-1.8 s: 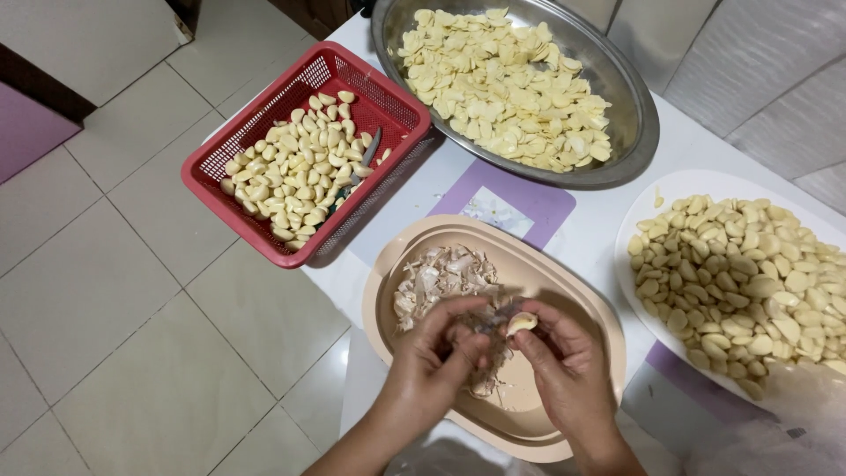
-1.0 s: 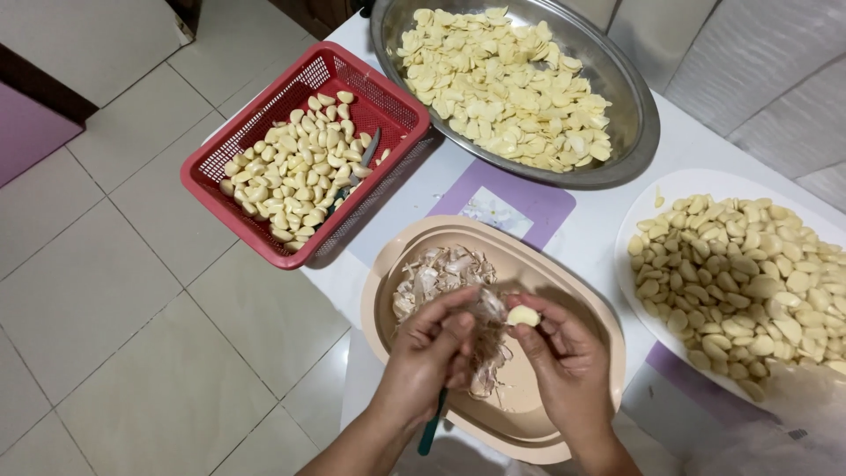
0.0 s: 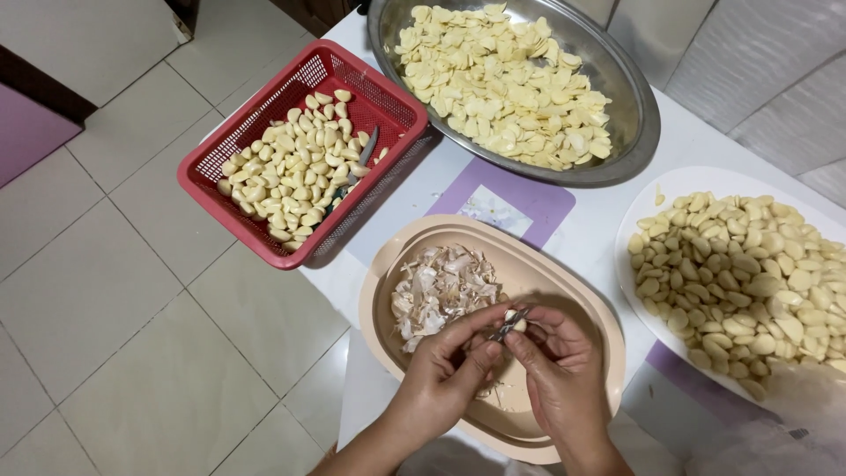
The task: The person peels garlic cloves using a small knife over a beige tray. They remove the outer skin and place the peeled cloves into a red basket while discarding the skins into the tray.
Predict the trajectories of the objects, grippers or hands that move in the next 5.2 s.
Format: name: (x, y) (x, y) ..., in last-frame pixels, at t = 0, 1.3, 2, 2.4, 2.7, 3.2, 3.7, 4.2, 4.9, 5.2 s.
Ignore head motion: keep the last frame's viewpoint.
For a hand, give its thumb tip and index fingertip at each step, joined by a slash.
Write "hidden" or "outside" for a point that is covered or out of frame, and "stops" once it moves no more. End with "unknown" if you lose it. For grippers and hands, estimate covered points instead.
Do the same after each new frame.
small green-handled knife: (484, 346) (471, 365) (478, 349) (479, 350) (479, 349) (479, 347) (461, 349) (456, 339) (470, 343) (457, 332)
left hand: (496, 355)/(510, 310) (489, 342)/(510, 316) (494, 360)/(509, 309) (491, 358)/(519, 314) (491, 358)/(516, 313) (492, 351)/(515, 320) (479, 335)/(498, 310) (479, 345)/(494, 302) (482, 344)/(505, 302) (475, 339)/(491, 298)
right hand: (511, 344)/(521, 315) (511, 335)/(522, 320) (539, 319)/(536, 290) (533, 322)/(529, 299) (533, 321)/(530, 299) (527, 323)/(526, 304) (520, 331)/(525, 300) (529, 321)/(527, 293) (522, 325)/(518, 297) (517, 328)/(511, 288)

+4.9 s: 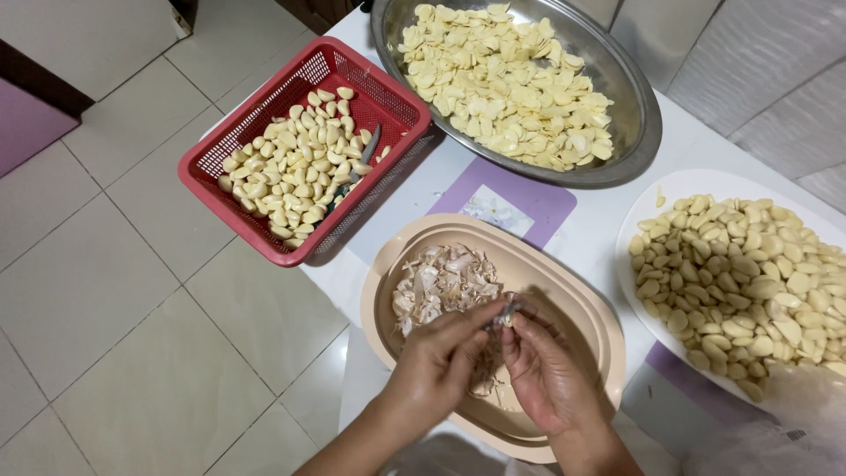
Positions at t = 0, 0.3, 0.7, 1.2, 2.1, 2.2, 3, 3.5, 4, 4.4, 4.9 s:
small green-handled knife: (471, 341) (458, 330) (471, 344) (456, 331) (467, 351) (470, 352) (467, 354) (441, 327) (440, 330) (450, 330) (447, 346)
unpeeled garlic piece: hidden hidden hidden hidden hidden hidden hidden hidden (522, 342) (524, 324) (490, 337)
left hand: (482, 342)/(506, 301) (476, 337)/(492, 296) (481, 353)/(507, 311) (472, 338)/(491, 299) (476, 365)/(503, 306) (477, 364)/(510, 316) (478, 363)/(501, 315) (455, 325)/(460, 286) (446, 359)/(454, 297) (453, 342)/(469, 292) (474, 348)/(477, 333)
right hand: (522, 324)/(519, 296) (518, 327)/(512, 286) (520, 327)/(519, 303) (514, 329)/(508, 292) (526, 336)/(525, 293) (527, 336)/(530, 289) (524, 329)/(507, 298) (516, 343)/(502, 319) (480, 252)/(460, 211) (532, 336)/(515, 315) (495, 352)/(492, 331)

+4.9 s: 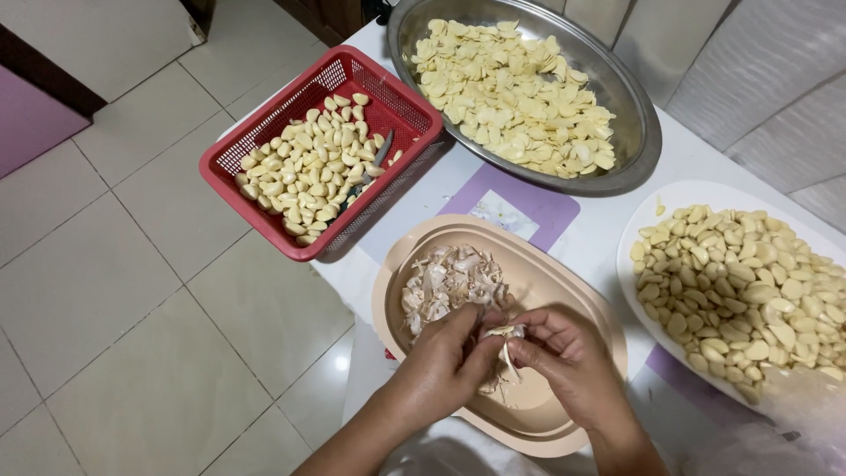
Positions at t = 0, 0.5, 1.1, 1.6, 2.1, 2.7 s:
small green-handled knife: (471, 338) (462, 334) (481, 344) (489, 334) (481, 336) (440, 307)
unpeeled garlic piece: (512, 332) (503, 330) (510, 345) (509, 332) (510, 340) (547, 329)
dry garlic stem: (508, 357) (518, 338) (527, 336) (526, 325) (523, 331) (478, 301)
left hand: (497, 341)/(499, 328) (492, 336)/(485, 339) (503, 333)/(507, 345) (502, 331)/(500, 344) (499, 333)/(503, 336) (457, 298)/(461, 302)
right hand: (513, 349)/(511, 328) (504, 350)/(500, 317) (512, 338)/(507, 326) (529, 328)/(511, 320) (523, 316)/(504, 316) (560, 318)/(548, 305)

